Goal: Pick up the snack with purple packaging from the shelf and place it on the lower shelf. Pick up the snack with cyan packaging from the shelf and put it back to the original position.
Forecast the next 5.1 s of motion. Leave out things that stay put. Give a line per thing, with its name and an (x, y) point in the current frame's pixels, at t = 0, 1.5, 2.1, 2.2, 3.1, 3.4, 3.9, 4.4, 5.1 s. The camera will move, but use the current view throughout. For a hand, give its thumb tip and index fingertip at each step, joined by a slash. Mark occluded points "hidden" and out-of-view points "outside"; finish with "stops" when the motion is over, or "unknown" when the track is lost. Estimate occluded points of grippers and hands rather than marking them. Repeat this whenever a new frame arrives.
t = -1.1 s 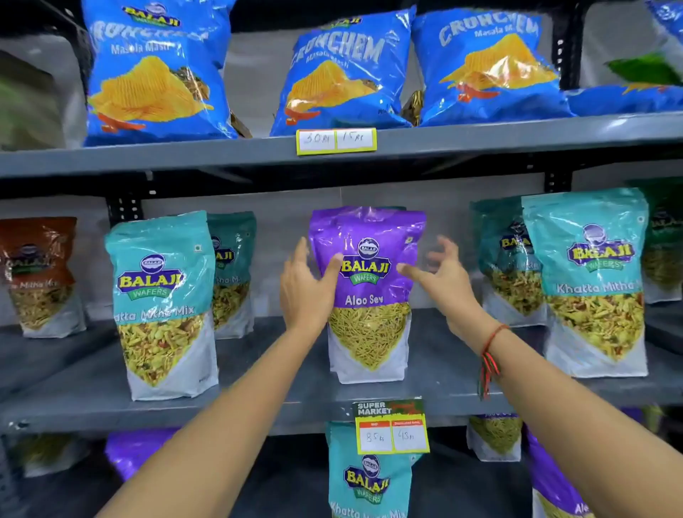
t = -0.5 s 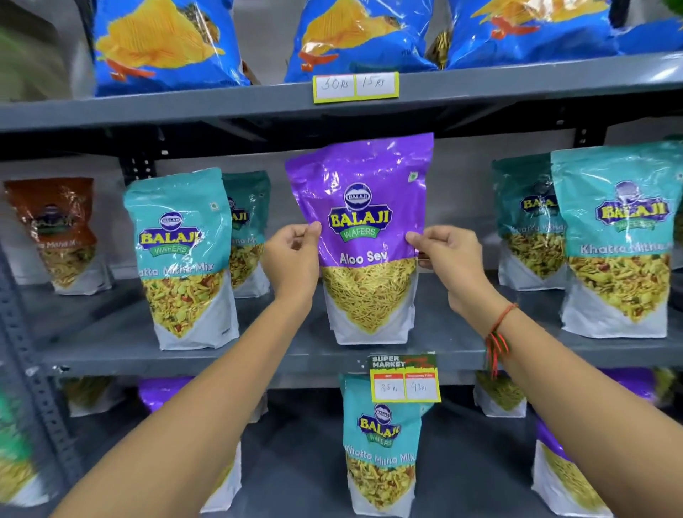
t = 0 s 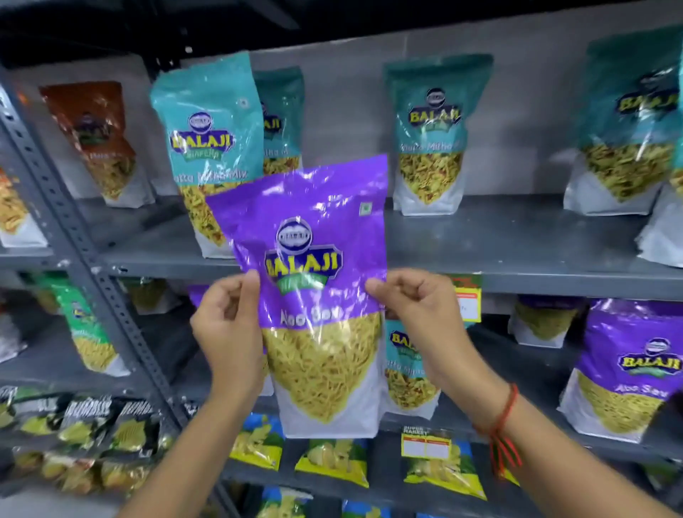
purple Balaji Aloo Sev pouch: (313, 304) (324, 344) stops
cyan Balaji Khatta Mitha Mix pouch: (408, 363) (408, 363) (414, 389) (415, 410) (426, 161) (416, 169) (415, 170) (441, 168) (445, 157)
left hand: (250, 276)/(257, 281) (383, 342)/(369, 331) (382, 374)/(371, 397) (380, 394)/(377, 418) (380, 124)/(377, 152) (373, 132)/(379, 146) (397, 243)/(375, 213) (424, 239)/(402, 211) (350, 241)/(339, 230)
right hand: (367, 286)/(369, 300) (444, 345)/(459, 341) (450, 386)/(450, 401) (453, 400)/(459, 420) (480, 130)/(477, 138) (462, 146)/(457, 157) (425, 251)/(432, 216) (452, 253)/(456, 221) (438, 270)/(449, 249)

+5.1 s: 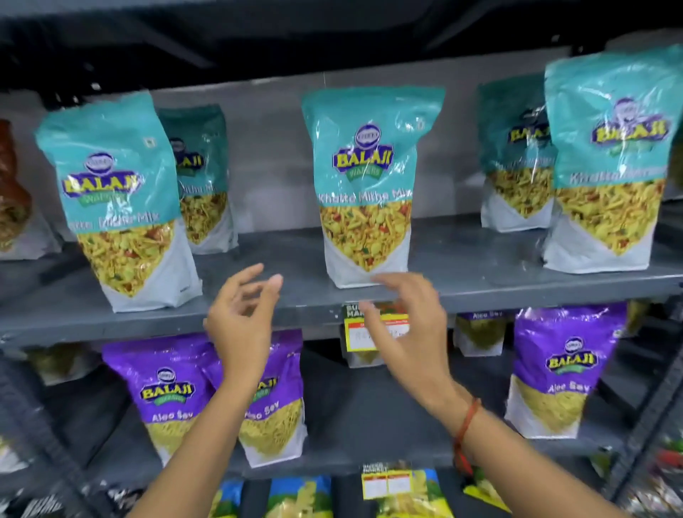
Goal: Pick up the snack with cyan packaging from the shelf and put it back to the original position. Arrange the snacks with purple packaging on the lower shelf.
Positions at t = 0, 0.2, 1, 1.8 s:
purple Balaji Aloo Sev pouch: (272, 401) (272, 401) (279, 394) (360, 386)
left hand: (277, 280)/(264, 269) (241, 367)/(231, 361) (271, 439)/(264, 421) (350, 426)/(335, 406)
right hand: (366, 301)/(375, 280) (324, 384)/(323, 371) (305, 433)/(309, 413) (380, 423)/(387, 403)

